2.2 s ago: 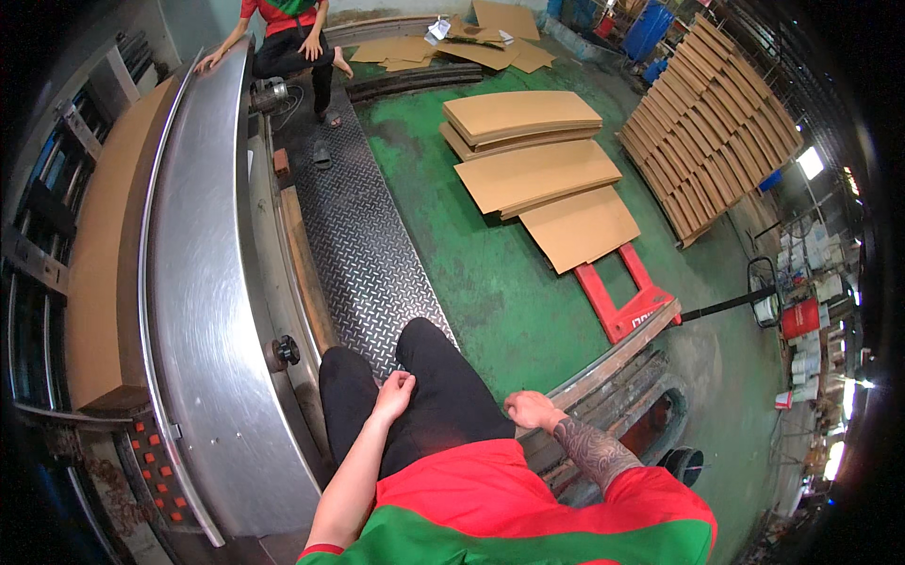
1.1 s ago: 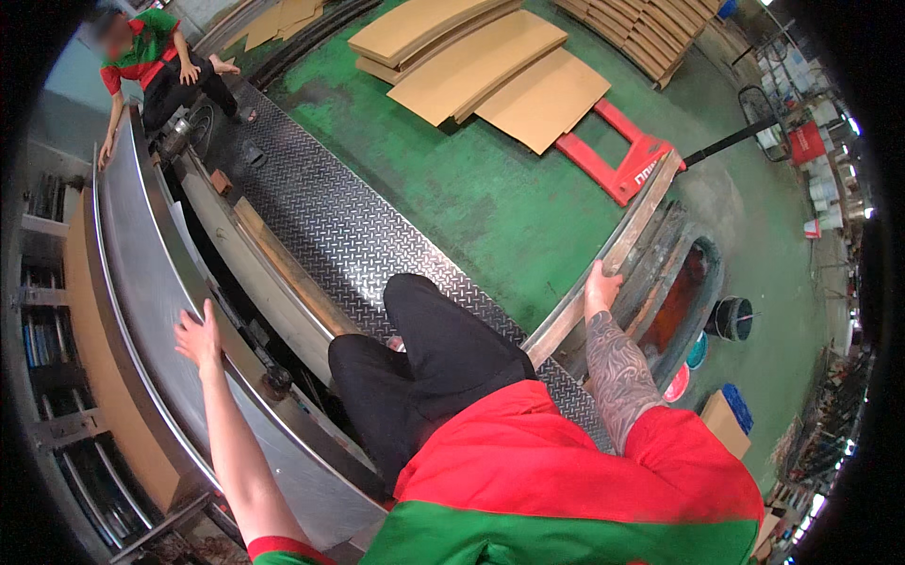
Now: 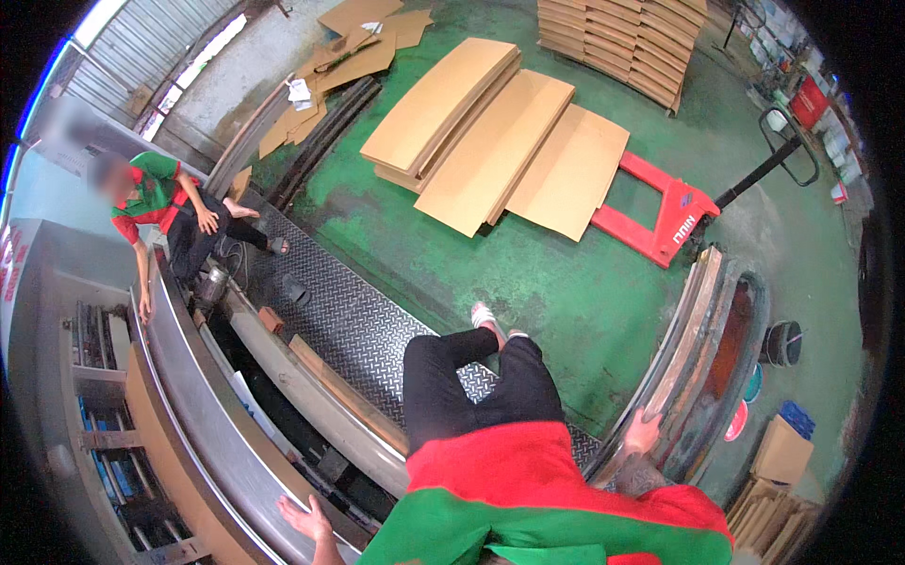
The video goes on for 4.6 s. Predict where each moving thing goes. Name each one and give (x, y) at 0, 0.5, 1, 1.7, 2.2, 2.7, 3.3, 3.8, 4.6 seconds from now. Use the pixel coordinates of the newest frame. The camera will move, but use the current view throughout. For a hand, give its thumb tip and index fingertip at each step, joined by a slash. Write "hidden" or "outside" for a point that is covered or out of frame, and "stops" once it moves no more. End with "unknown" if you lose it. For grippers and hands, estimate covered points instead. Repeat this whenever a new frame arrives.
bundle of brown cardboard sheets: (496, 147) (496, 147) (496, 147) (469, 193) (476, 175) (482, 170) (506, 144) (488, 134) (496, 143)
left hand: (312, 502)/(281, 497) (325, 402)/(314, 415) (426, 177)/(422, 180) (446, 228)/(456, 241) (457, 209)/(463, 219) (457, 204)/(465, 211) (471, 200)/(484, 204) (452, 211)/(466, 213) (454, 212)/(454, 220)
right hand: (642, 409)/(657, 415) (636, 423)/(653, 423) (475, 140)/(477, 142) (488, 226)/(491, 227) (489, 227)/(494, 230) (494, 202)/(508, 209) (493, 172)/(514, 176) (486, 141)/(473, 121) (489, 115)/(477, 119)

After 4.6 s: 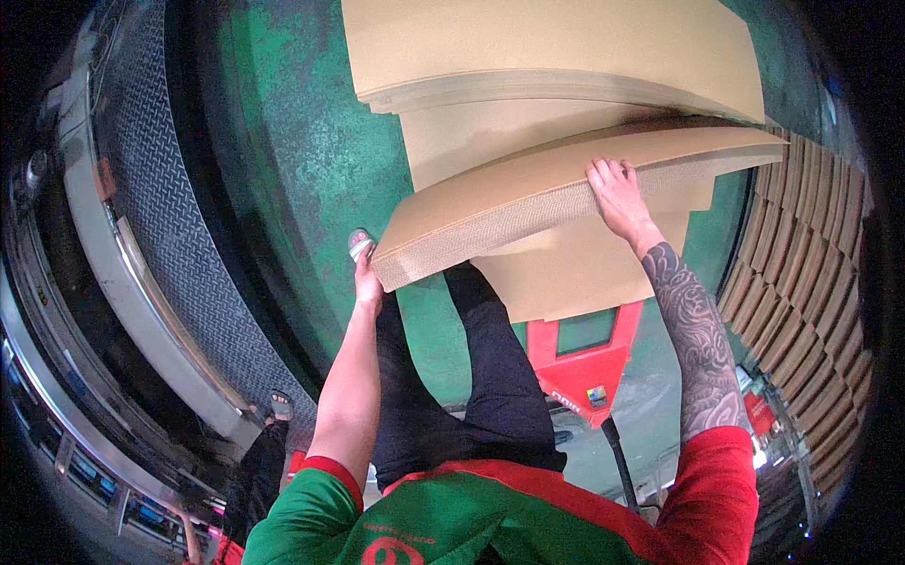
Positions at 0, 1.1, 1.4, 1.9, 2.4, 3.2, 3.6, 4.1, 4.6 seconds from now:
bundle of brown cardboard sheets: (566, 184) (528, 522) (419, 381) (406, 407) (208, 458) (87, 438) (97, 436) (98, 439) (85, 429)
left hand: (377, 250)/(376, 238) (186, 557)/(136, 539) outside outside (249, 544)/(225, 507) (179, 519)/(178, 503) (179, 515)/(174, 501) (192, 519)/(188, 506) (230, 509)/(222, 493)
right hand: (608, 192)/(591, 166) (727, 333)/(731, 294) (519, 248)/(480, 250) (529, 267)/(489, 250) (301, 408)/(251, 295) (42, 388)/(44, 369) (46, 399)/(52, 387) (58, 413)/(63, 402) (69, 407)/(79, 387)

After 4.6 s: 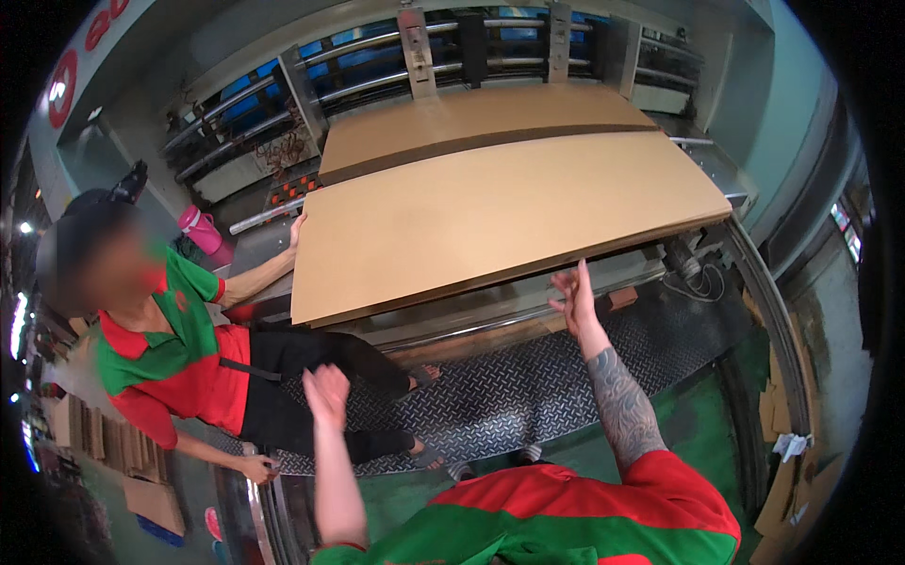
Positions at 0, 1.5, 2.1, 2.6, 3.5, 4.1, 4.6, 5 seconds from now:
bundle of brown cardboard sheets: outside outside outside outside outside outside (623, 524) (552, 335)
left hand: (306, 375)/(328, 369) (532, 521)/(523, 508) (572, 527)/(555, 517) (587, 542)/(581, 531) (619, 546)/(621, 527) outside (469, 516)/(469, 478) (299, 383)/(314, 365)
right hand: (580, 268)/(564, 273) outside outside outside outside outside outside (706, 427)/(698, 397)

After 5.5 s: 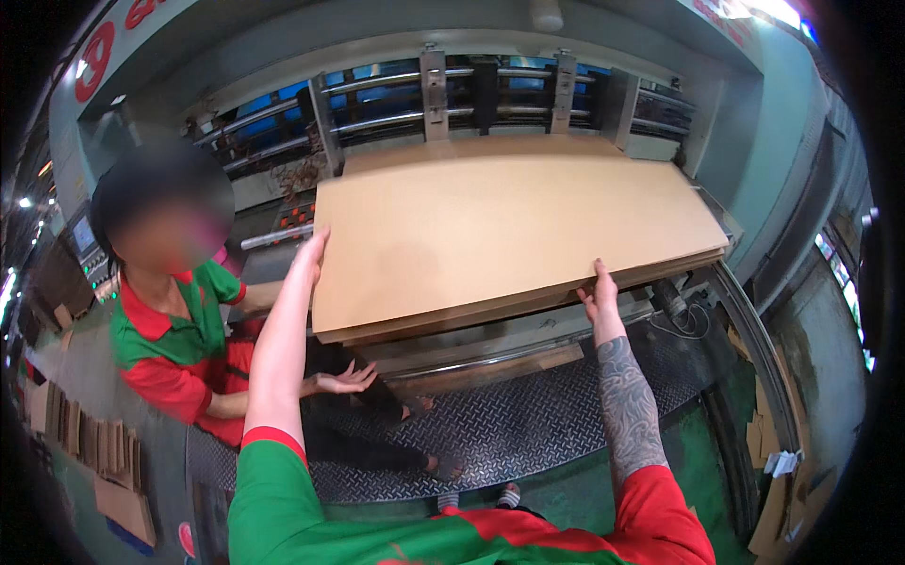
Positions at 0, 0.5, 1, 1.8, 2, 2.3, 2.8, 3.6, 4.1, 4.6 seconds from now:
bundle of brown cardboard sheets: (509, 229) (536, 244) (632, 261) hidden hidden hidden hidden hidden hidden hidden
left hand: (331, 227)/(341, 236) (321, 234)/(323, 243) (533, 406)/(540, 398) (698, 485)/(680, 479) (680, 504)/(659, 503) (655, 526)/(642, 527) (658, 529)/(644, 525) (682, 557)/(663, 563) (635, 536)/(623, 548) (636, 536)/(626, 548)
right hand: (599, 258)/(595, 262) (605, 273)/(604, 293) outside outside outside outside outside outside outside outside

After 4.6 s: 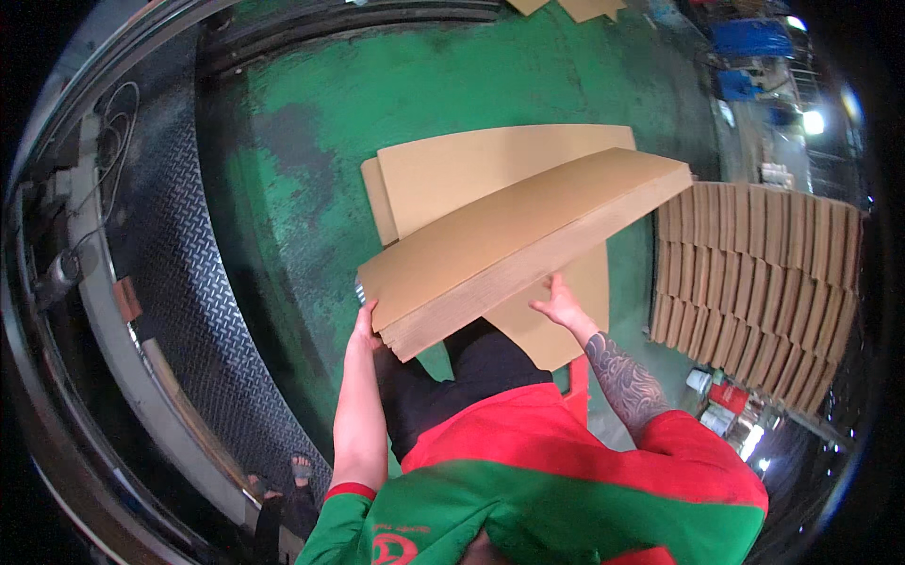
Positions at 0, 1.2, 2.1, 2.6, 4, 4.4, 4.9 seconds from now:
bundle of brown cardboard sheets: (523, 237) (511, 220) (538, 298) (649, 212) (310, 517) outside outside
left hand: (375, 298)/(394, 303) (348, 277)/(354, 261) (313, 402)/(258, 374) (318, 535)/(161, 516) outside outside outside
right hand: (531, 299)/(548, 276) (542, 228)/(521, 184) (635, 248)/(622, 187) (579, 223)/(553, 221) (427, 362)/(371, 352) (144, 518)/(126, 502) unknown

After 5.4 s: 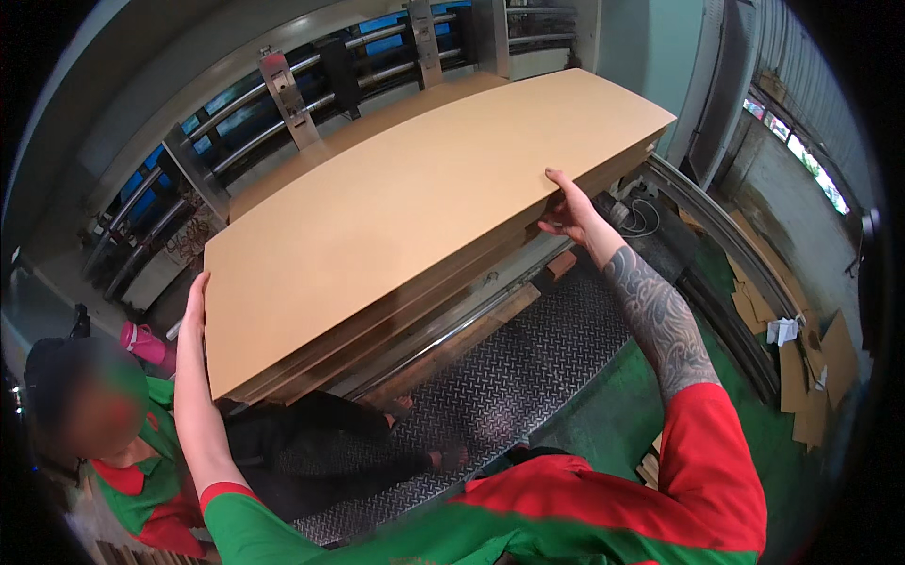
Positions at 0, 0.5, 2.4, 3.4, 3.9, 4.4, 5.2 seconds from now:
bundle of brown cardboard sheets: (424, 212) (714, 211) stops
bundle of brown cardboard sheets: (795, 429) (795, 429) (795, 429) (702, 479) (702, 482) (739, 457) (737, 441)
left hand: (203, 269)/(225, 275) (188, 368)/(185, 346) (633, 407)/(617, 402) (671, 435)/(660, 438) (682, 434)/(668, 440) (718, 437)/(706, 430) (744, 404)/(727, 386)
right hand: (547, 172)/(545, 186) (569, 201)/(570, 202) (649, 536)/(644, 537) (653, 503)/(650, 525) (656, 505)/(648, 526) (664, 501)/(659, 516) (720, 497)/(704, 494)

